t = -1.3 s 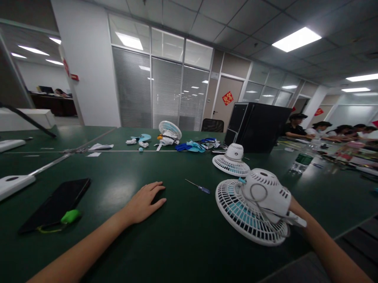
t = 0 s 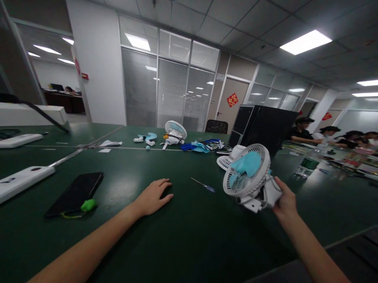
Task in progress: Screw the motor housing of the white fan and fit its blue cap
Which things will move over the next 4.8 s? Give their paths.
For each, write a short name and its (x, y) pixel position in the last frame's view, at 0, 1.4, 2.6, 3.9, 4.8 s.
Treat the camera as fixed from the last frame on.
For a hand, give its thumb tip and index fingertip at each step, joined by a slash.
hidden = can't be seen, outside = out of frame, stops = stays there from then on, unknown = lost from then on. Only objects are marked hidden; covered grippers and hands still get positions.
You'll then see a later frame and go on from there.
white fan with blue blades: (253, 178) (269, 173) (261, 163) (231, 194) (234, 195)
right hand: (273, 175)/(266, 174) (285, 184)/(270, 176) (277, 169)/(265, 164) (231, 181)/(230, 162) (237, 193)/(244, 167)

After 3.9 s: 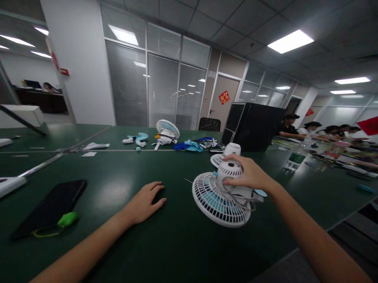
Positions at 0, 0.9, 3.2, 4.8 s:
white fan with blue blades: (226, 193) (228, 194) (269, 166) (167, 231)
left hand: (165, 198)/(164, 188) (165, 199)/(164, 188) (255, 179)/(278, 177) unknown
right hand: (225, 181)/(224, 162) (231, 193)/(237, 166) (260, 172)/(251, 170) (209, 199)/(201, 168)

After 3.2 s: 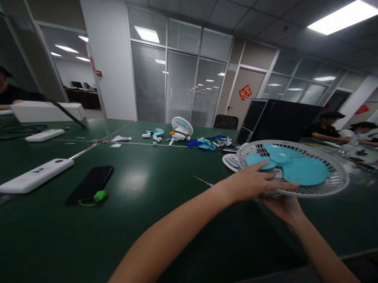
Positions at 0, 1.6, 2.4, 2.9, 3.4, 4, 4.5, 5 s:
white fan with blue blades: (288, 171) (174, 218) stops
right hand: (276, 177)/(266, 173) (216, 196)/(210, 166) (251, 192)/(249, 192) (259, 187)/(262, 192) (216, 196)/(215, 201) (210, 174)/(210, 179) (210, 176)/(211, 182) (211, 177)/(211, 182)

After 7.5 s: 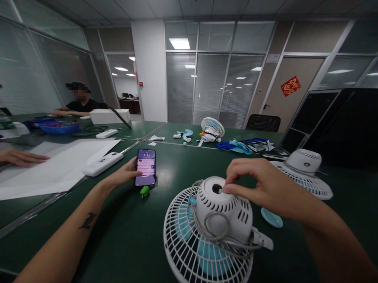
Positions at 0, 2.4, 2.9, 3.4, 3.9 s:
black smartphone with green charm: (146, 167) hidden hidden hidden (153, 174)
right hand: (221, 186)/(226, 192) (230, 194)/(228, 202) (240, 186)/(230, 193) (252, 171)/(247, 168) (251, 198)/(254, 198)

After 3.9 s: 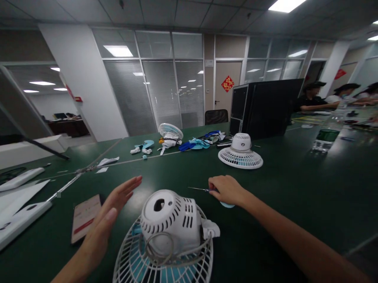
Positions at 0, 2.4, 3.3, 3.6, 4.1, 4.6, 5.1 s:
white fan with blue blades: (167, 240) (172, 247) stops
purple-handled screwdriver: (207, 189) (134, 198) (143, 185) (140, 189) (138, 189) (144, 188) (154, 185)
left hand: (122, 199)/(135, 181) (181, 238)/(180, 212) (183, 242)/(174, 214) (183, 241)/(178, 224) stops
right hand: (208, 191)/(211, 190) (143, 178)/(123, 170) (146, 175)/(137, 161) (151, 169)/(139, 162) (154, 166)/(132, 160) (154, 165)/(145, 161) (156, 173)/(151, 161)

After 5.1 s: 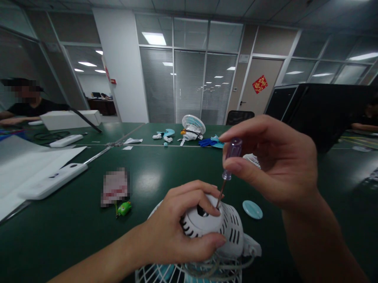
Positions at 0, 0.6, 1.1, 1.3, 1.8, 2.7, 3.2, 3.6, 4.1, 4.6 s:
round light blue cap: (252, 209) (252, 209) (252, 209) (252, 209) (252, 209) (254, 210) (249, 197) (241, 181) (194, 213) (205, 214)
purple-handled screwdriver: (227, 175) (231, 175) (220, 174) (226, 173) (293, 143) (241, 222) (241, 222) (241, 222) (241, 222) hidden
left hand: (224, 244)/(218, 221) (224, 242)/(219, 220) (225, 242)/(220, 221) (224, 242)/(220, 222) (222, 239)/(222, 217) (221, 239)/(220, 215) (220, 241)/(220, 215) (221, 241)/(217, 190) (220, 239)/(201, 167) (224, 247)/(215, 178)
right hand: (218, 161)/(222, 146) (225, 164)/(223, 156) (214, 170)/(214, 140) (216, 162)/(224, 135) (269, 108)/(252, 112) (248, 210)/(241, 195) (246, 199)/(246, 193) (238, 179)/(237, 179) (199, 207)/(196, 207) (205, 212)/(198, 217)

